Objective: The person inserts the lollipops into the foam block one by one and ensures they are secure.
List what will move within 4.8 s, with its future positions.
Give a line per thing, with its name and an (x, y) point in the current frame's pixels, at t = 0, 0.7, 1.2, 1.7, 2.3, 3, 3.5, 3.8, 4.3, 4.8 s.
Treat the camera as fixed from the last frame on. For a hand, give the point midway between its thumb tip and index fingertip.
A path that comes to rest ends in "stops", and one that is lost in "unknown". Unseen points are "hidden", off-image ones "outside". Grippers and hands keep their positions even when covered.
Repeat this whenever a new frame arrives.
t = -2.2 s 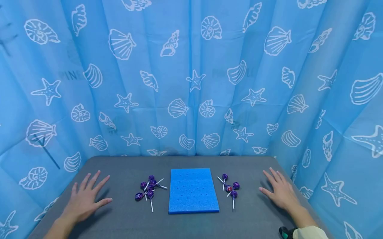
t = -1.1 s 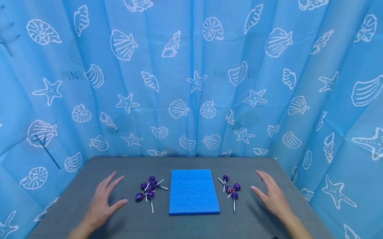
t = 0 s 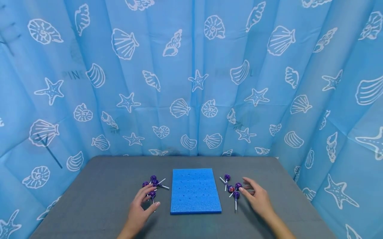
purple wrapped lollipop: (236, 198) (236, 198) (235, 198) (235, 197) (238, 193) (230, 181) (225, 169) (222, 165) (216, 164) (209, 165)
left hand: (162, 194) (174, 191) (176, 192) (178, 197) stops
right hand: (245, 183) (241, 188) (238, 191) (237, 192) (240, 190) (232, 175) (228, 165) (226, 161) (220, 159) (214, 162)

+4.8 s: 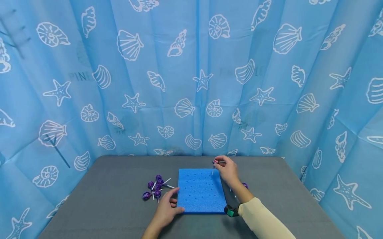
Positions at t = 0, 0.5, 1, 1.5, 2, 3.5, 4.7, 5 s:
right hand: (219, 162) (216, 163) (215, 162) (215, 165) (215, 165) (227, 168) (235, 172) (235, 172)

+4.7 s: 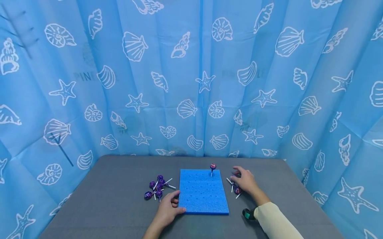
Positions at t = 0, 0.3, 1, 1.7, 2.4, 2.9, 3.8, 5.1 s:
purple wrapped lollipop: (233, 181) (233, 181) (234, 174) (229, 166) (221, 169) (218, 171) (215, 173) (215, 173)
right hand: (236, 173) (236, 173) (237, 167) (231, 162) (224, 166) (222, 168) (218, 171) (218, 172)

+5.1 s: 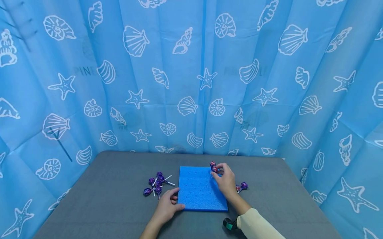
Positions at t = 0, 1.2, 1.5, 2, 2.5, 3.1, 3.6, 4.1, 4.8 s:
purple and red wrapped lollipop: (236, 188) (236, 188) (236, 188) (236, 188) (234, 186) (235, 181) (233, 177) (228, 179) (222, 180)
right hand: (217, 170) (224, 174) (227, 176) (236, 182) (239, 186) (240, 183) (239, 178) (235, 179) (227, 181)

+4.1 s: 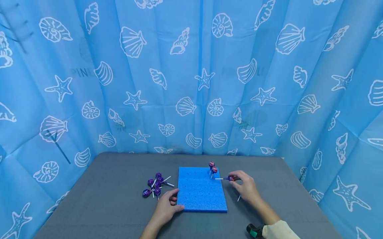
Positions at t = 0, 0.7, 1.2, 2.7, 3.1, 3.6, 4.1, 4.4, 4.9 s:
purple and red wrapped lollipop: (227, 179) (221, 180) (216, 178) (210, 177) stops
right hand: (234, 179) (226, 181) (221, 177) (212, 176) (216, 176) (227, 178) (239, 182) (244, 184) (248, 187)

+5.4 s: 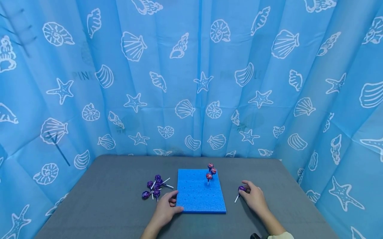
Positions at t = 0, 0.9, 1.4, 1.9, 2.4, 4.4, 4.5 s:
purple wrapped lollipop: (240, 192) (236, 191) (232, 183) (225, 180) (219, 179) (215, 181) (215, 181)
right hand: (245, 187) (240, 187) (237, 180) (230, 176) (225, 175) (218, 180) (218, 179)

